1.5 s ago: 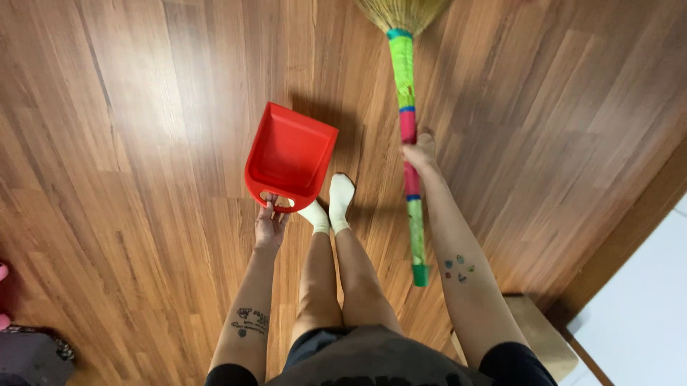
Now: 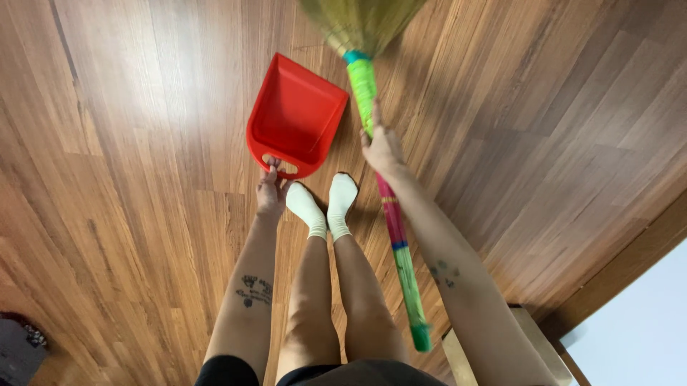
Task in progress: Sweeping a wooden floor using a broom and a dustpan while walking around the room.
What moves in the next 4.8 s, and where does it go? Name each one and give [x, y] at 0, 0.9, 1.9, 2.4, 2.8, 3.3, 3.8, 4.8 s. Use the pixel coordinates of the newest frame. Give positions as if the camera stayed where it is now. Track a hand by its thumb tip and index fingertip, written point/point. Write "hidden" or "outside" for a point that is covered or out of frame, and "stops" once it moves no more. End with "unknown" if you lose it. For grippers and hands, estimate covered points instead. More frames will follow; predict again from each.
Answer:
red plastic dustpan: [296, 115] [284, 106] [267, 121] [261, 155] [263, 158] [268, 174] [277, 189] [282, 229]
straw broom with green and pink handle: [376, 145] [411, 150] [381, 173] [345, 171] [313, 241] [356, 211] [327, 276] [336, 288]
left hand: [272, 166]/[269, 157] [255, 161]/[256, 151] [249, 175]/[250, 166] [245, 202]/[244, 193] [253, 194]/[252, 186] [250, 224]/[250, 215] [269, 222]/[269, 215] [278, 255]/[277, 248]
right hand: [356, 133]/[369, 124] [381, 110]/[402, 64] [364, 159]/[373, 120] [329, 157]/[336, 121] [314, 253]/[307, 219] [335, 189]/[344, 159] [327, 288]/[322, 256] [336, 297]/[329, 270]

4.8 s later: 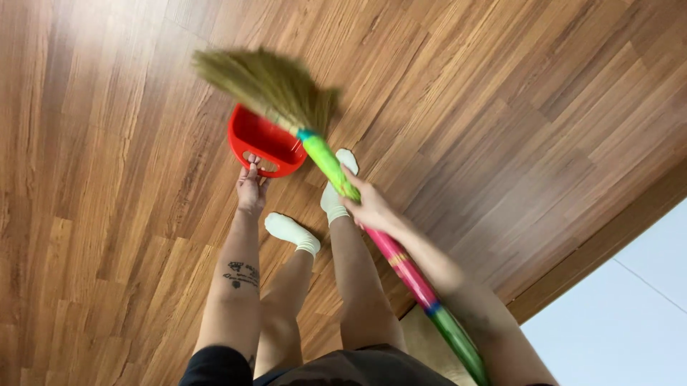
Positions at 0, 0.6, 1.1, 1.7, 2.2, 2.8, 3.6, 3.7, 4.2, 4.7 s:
red plastic dustpan: [268, 131] [252, 145] [247, 131] [159, 222] [44, 331] [28, 347] [45, 175] [29, 190] [65, 150] outside
straw broom with green and pink handle: [346, 188] [375, 153] [367, 216] [377, 250] [316, 284] [293, 234] [412, 211] [356, 274] [345, 165] outside
left hand: [253, 161]/[253, 154] [231, 190]/[231, 182] [230, 188]/[230, 178] [161, 309]/[158, 284] outside/[96, 380] outside [155, 314]/[140, 288] [146, 328]/[130, 302] [155, 312]/[141, 280] [205, 144]/[193, 102]
right hand: [344, 198]/[342, 163] [357, 142]/[362, 108] [363, 235]/[369, 190] [352, 233]/[356, 227] [307, 306]/[310, 284] [354, 271]/[351, 232] [464, 296]/[454, 267] [406, 325]/[399, 303] [384, 203]/[378, 187] [574, 67]/[576, 35]

